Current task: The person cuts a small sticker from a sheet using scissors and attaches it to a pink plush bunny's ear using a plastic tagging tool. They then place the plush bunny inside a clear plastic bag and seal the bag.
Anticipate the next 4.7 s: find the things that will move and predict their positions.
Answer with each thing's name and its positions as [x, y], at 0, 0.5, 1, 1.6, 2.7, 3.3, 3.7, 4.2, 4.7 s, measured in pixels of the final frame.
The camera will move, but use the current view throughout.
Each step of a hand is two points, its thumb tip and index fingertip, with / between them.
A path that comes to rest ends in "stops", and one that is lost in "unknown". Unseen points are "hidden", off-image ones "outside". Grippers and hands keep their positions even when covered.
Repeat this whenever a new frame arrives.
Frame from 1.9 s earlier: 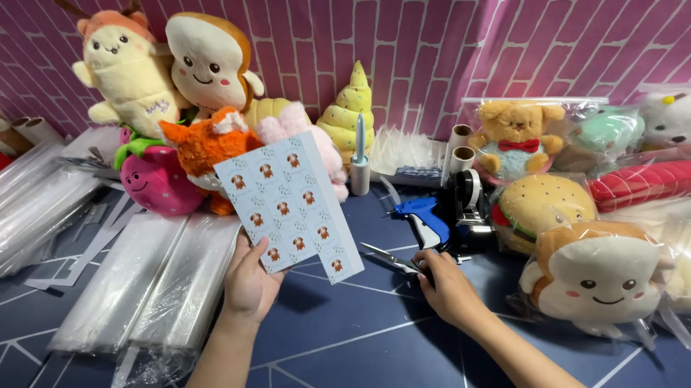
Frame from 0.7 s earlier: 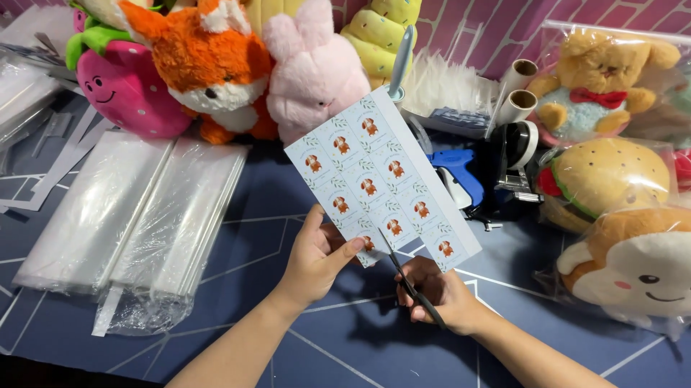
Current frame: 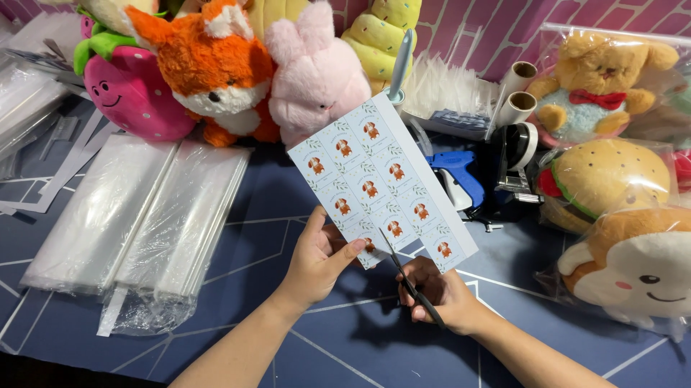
right hand: [412, 315]/[402, 279] [411, 313]/[402, 278] [408, 309]/[401, 279] [404, 305]/[401, 279] [402, 306]/[404, 289] [401, 304]/[419, 306] [405, 302]/[408, 272] [407, 301]/[407, 276] [408, 301]/[407, 278]

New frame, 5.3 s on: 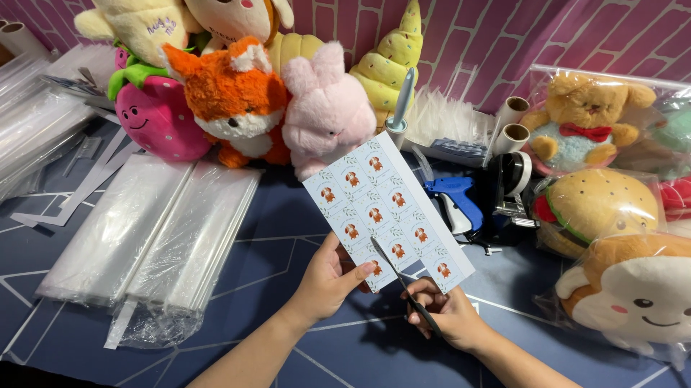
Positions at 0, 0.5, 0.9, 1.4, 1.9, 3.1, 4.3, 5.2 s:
light blue sticker sheet: [384, 212] [384, 211] [384, 212] [384, 212] [385, 213] [389, 225] [359, 209] [382, 203]
black-handled scissors: [403, 285] [404, 284] [405, 284] [405, 285] [405, 285] [405, 288] [408, 291] [430, 267]
left hand: [374, 264]/[366, 227] [374, 263]/[356, 210] [374, 263]/[358, 211] [374, 266]/[359, 214] [375, 264]/[359, 213] [361, 253]/[361, 240] [359, 256]/[356, 243] [337, 237]/[351, 231]
right hand: [410, 318]/[409, 297] [411, 320]/[409, 298] [414, 321]/[412, 295] [412, 317]/[414, 294] [411, 316]/[413, 294] [412, 320]/[414, 295] [410, 332]/[399, 304] [429, 297]/[411, 277]

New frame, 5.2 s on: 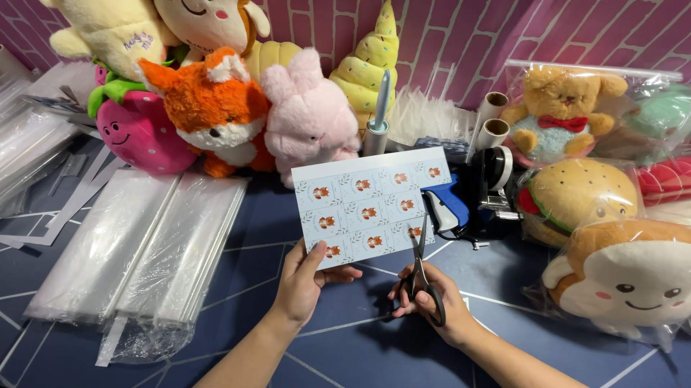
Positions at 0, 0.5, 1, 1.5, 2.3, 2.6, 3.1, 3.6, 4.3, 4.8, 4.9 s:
light blue sticker sheet: [367, 205] [352, 193] [366, 208] stops
black-handled scissors: [418, 266] [409, 277] [405, 279] [405, 279] stops
left hand: [323, 242]/[338, 235] [338, 249]/[334, 222] [347, 258]/[347, 237] stops
right hand: [418, 295]/[401, 277] [417, 318]/[396, 283] [412, 320]/[397, 295] [412, 318]/[397, 292] [409, 317]/[396, 291] [406, 310]/[397, 292] [403, 313]/[397, 292] [400, 312]/[396, 291] stops

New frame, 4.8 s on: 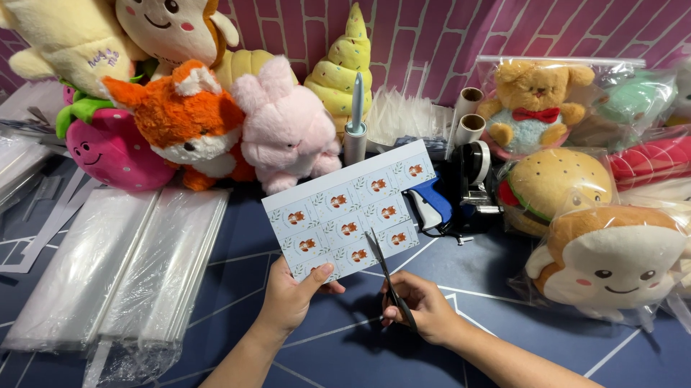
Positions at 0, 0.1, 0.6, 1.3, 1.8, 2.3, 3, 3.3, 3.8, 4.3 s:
light blue sticker sheet: [347, 213] [346, 214] [347, 212] [354, 217] [355, 215] [356, 215] [370, 226] [368, 226] [323, 199] [341, 212]
black-handled scissors: [387, 277] [386, 277] [390, 276] [395, 277] [392, 276] [392, 276] [397, 277] [396, 275] [398, 279] [409, 273]
left hand: [331, 264]/[330, 242] [330, 265]/[330, 242] [331, 263]/[329, 239] [338, 267]/[338, 246] [337, 265]/[337, 245] [337, 265]/[337, 247] [353, 266]/[350, 268] [349, 264]/[346, 265] [308, 250]/[305, 225] [321, 256]/[319, 231]
right hand: [385, 313]/[385, 295] [385, 312]/[384, 295] [384, 309]/[385, 295] [386, 311]/[388, 295] [385, 307]/[388, 294] [385, 307]/[388, 294] [387, 308]/[385, 284] [385, 311]/[384, 282] [404, 316]/[403, 281] [426, 300]/[421, 256]

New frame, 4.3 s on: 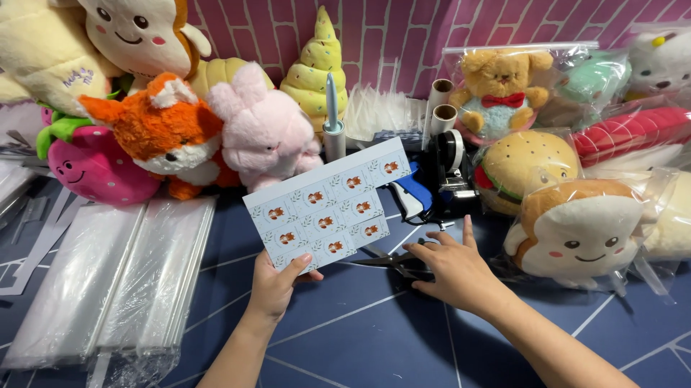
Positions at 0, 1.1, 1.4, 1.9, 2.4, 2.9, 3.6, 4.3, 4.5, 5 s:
light blue sticker sheet: [325, 209] [354, 226] [358, 231] [257, 184] [270, 248] [277, 267] [229, 234] [219, 261] stops
small cut-out sticker: hidden [394, 253] [391, 257] [403, 251] [377, 296] [385, 307] [385, 307] [385, 307] [386, 306] [314, 258]
left hand: [310, 253]/[306, 230] [334, 265]/[334, 252] [329, 255]/[334, 249] [240, 223]/[242, 220] [233, 270]/[245, 266] [259, 271]/[228, 232] [241, 285]/[253, 250] [309, 288]/[295, 252] [387, 375]/[393, 333] [301, 274]/[303, 248]
right hand: [415, 287]/[407, 246] [412, 258]/[406, 255] [405, 257]/[410, 266] [416, 253]/[417, 259] [393, 293]/[406, 294] [409, 292]/[419, 299] [411, 286]/[418, 295] [420, 274]/[428, 283] [425, 267]/[433, 278] [426, 262]/[430, 275]

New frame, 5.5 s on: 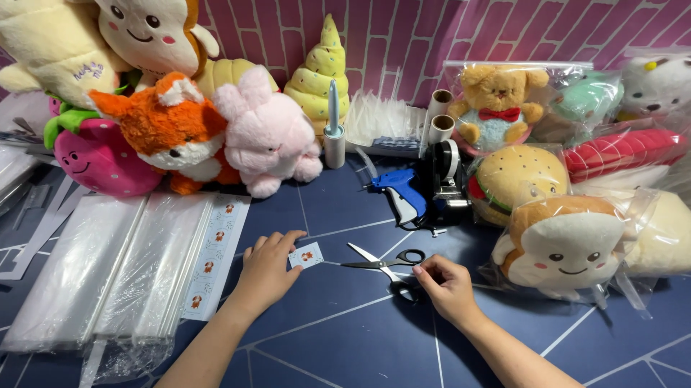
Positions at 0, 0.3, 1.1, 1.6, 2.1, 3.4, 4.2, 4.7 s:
black-handled scissors: [382, 264] [382, 264] [382, 264] [384, 260] [397, 254] [360, 213] [362, 198] [362, 198]
small cut-out sticker: [306, 257] [308, 253] [313, 235] [309, 237] [308, 239] [305, 239] [305, 244] [306, 247]
left hand: [298, 268]/[305, 236] [301, 263]/[314, 237] [298, 242]/[316, 225] [298, 245]/[313, 229] [298, 250]/[313, 230] [296, 251]/[302, 223] [294, 257]/[298, 225] [293, 259]/[299, 225]
right hand: [416, 268]/[421, 279] [414, 269]/[420, 280] [412, 265]/[419, 271] [397, 295]/[404, 255] [400, 278]/[416, 262] [354, 240]/[369, 229] [391, 212]/[404, 193] [391, 220]/[415, 190]

